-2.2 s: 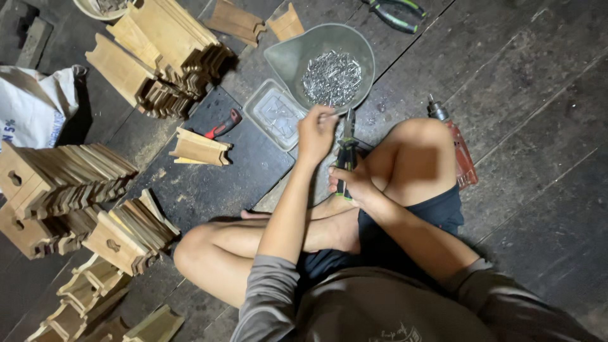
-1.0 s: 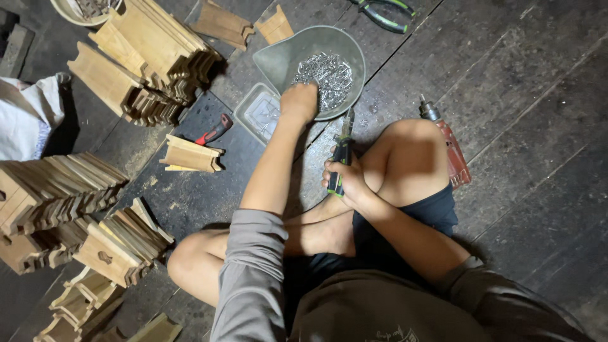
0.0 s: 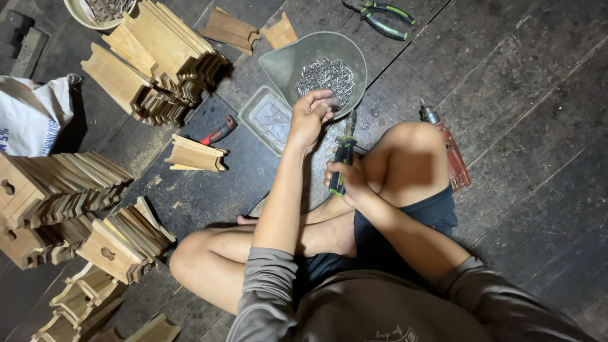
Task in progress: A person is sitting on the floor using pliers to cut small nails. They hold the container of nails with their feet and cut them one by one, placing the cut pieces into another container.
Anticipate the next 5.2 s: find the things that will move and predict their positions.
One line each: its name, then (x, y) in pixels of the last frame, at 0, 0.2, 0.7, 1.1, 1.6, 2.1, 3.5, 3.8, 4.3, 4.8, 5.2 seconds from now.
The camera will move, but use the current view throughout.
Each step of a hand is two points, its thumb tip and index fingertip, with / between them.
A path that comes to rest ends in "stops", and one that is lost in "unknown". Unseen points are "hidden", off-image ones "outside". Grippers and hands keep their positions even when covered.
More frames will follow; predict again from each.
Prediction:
green and black pliers: (345, 150) (345, 150) (345, 150) (336, 150) (334, 150) (337, 155) (328, 157) (327, 156) (334, 155) (334, 155) (339, 152)
small silver nails: (324, 103) (325, 104) (324, 106) (324, 108) (326, 114) (328, 120) (314, 122) (313, 123) (322, 122) (297, 128) hidden
left hand: (326, 102)/(331, 89) (329, 106)/(335, 96) (327, 107)/(328, 96) (327, 109)/(320, 105) (327, 115)/(321, 114) (329, 120)/(323, 119) (315, 125)/(319, 117) (316, 131)/(316, 118) (324, 125)/(324, 118) (301, 132)/(299, 123) (314, 103)/(316, 91)
right hand: (327, 164)/(333, 150) (327, 164)/(334, 149) (327, 165)/(333, 149) (326, 177)/(327, 156) (326, 178)/(327, 163) (321, 176)/(323, 168) (324, 183)/(319, 160) (324, 183)/(320, 161) (318, 174)/(325, 157) (318, 173)/(324, 157) (320, 170)/(327, 152)

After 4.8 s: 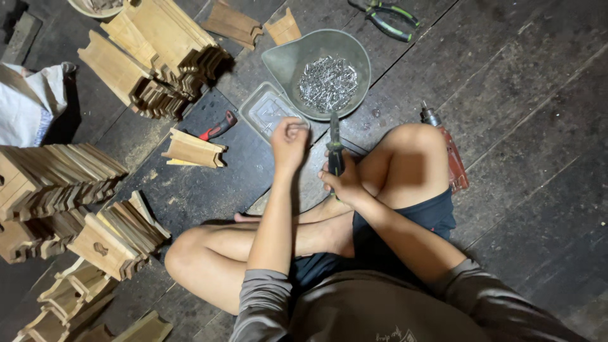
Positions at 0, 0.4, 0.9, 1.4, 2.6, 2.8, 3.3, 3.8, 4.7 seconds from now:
small silver nails: hidden hidden (325, 86) (323, 103) (328, 112) (327, 113) (328, 114) (328, 116) (317, 114)
left hand: (304, 130)/(302, 121) (317, 101)/(319, 89) (325, 89)/(327, 88) (323, 105)/(323, 98) (327, 112)/(325, 107) (327, 113)/(325, 108) (328, 113)/(324, 110) (328, 116)/(325, 113) (321, 116)/(318, 112)

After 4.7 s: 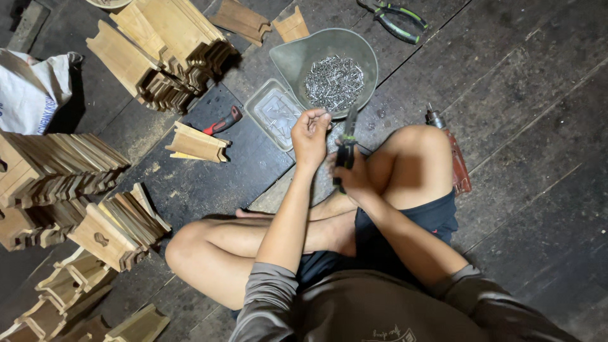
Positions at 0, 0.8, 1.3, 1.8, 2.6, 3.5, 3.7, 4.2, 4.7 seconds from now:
small silver nails: (323, 113) (327, 115) (328, 115) (329, 119) (332, 120) (331, 119) (330, 122) (288, 117) hidden
left hand: (327, 115)/(324, 111) (327, 118)/(326, 115) (327, 118)/(326, 115) (330, 122)/(330, 120) (332, 121)/(331, 117) (335, 125)/(334, 114) (332, 123)/(335, 118) (289, 118)/(293, 115) (335, 101)/(331, 95)

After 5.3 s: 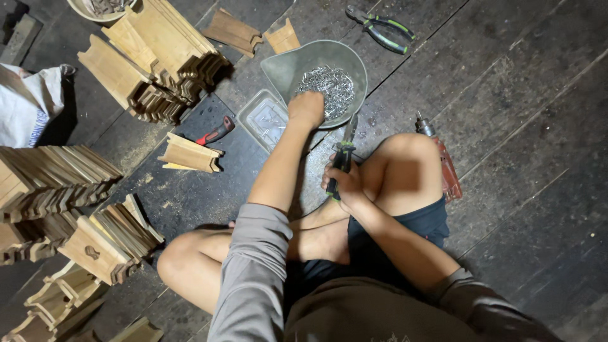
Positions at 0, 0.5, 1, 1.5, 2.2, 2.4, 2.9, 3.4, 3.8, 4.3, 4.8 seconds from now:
green and black pliers: (344, 155) (342, 155) (334, 156) (331, 156) (330, 156) (330, 157) (329, 158) (328, 158) (337, 155) (342, 155) (345, 153)
small silver nails: hidden (323, 96) (328, 113) (322, 111) (323, 114) (324, 114) (322, 119) (319, 121) (323, 118) hidden hidden
left hand: (315, 105)/(317, 107) (323, 102)/(328, 94) (330, 123)/(331, 110) (326, 125)/(321, 105) (327, 131)/(324, 110) (326, 129)/(321, 110) (325, 129)/(321, 117) (323, 129)/(319, 119) (330, 126)/(324, 114) (313, 105)/(313, 95) (320, 94)/(322, 91)
right hand: (325, 170)/(330, 159) (324, 174)/(329, 159) (324, 182)/(323, 160) (321, 184)/(321, 158) (322, 183)/(322, 162) (323, 183)/(322, 163) (321, 181)/(322, 165) (316, 175)/(318, 168) (317, 173)/(321, 174) (322, 170)/(327, 161) (325, 168)/(328, 161)

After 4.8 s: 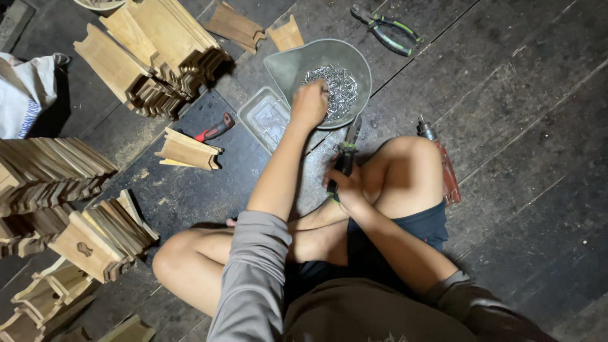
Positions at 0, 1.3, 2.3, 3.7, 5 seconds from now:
green and black pliers: (347, 155) (343, 155) (329, 160) (335, 160) (344, 159)
small silver nails: (325, 89) (311, 111) (318, 120) (326, 121) hidden
left hand: (323, 94)/(325, 90) (319, 120)/(310, 103) (320, 127)/(310, 97) (332, 127)/(322, 112) (327, 100)/(331, 100)
right hand: (327, 169)/(330, 162) (325, 172)/(329, 162) (322, 188)/(320, 164) (312, 182)/(319, 176) (327, 166)/(330, 167)

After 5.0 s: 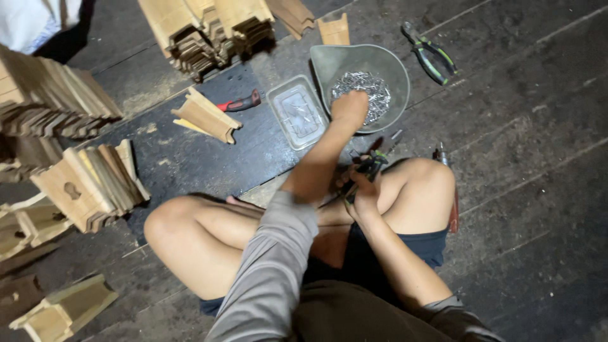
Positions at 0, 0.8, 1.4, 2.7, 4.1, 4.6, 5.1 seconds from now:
green and black pliers: (372, 163) (370, 162) (355, 160) (353, 157) (354, 160) (369, 162) (368, 163)
small silver nails: hidden (353, 93) (357, 109) (358, 120) (349, 129) hidden hidden
left hand: (358, 104)/(360, 105) (358, 102)/(352, 103) (359, 112)/(362, 104) (360, 126)/(361, 123) (351, 126)/(355, 128) (343, 104)/(350, 91) (349, 105)/(350, 107)
right hand: (353, 166)/(357, 168) (347, 165)/(354, 164) (338, 178)/(344, 166) (338, 181)/(343, 157) (330, 177)/(335, 177) (345, 168)/(352, 163) (346, 171)/(351, 164)

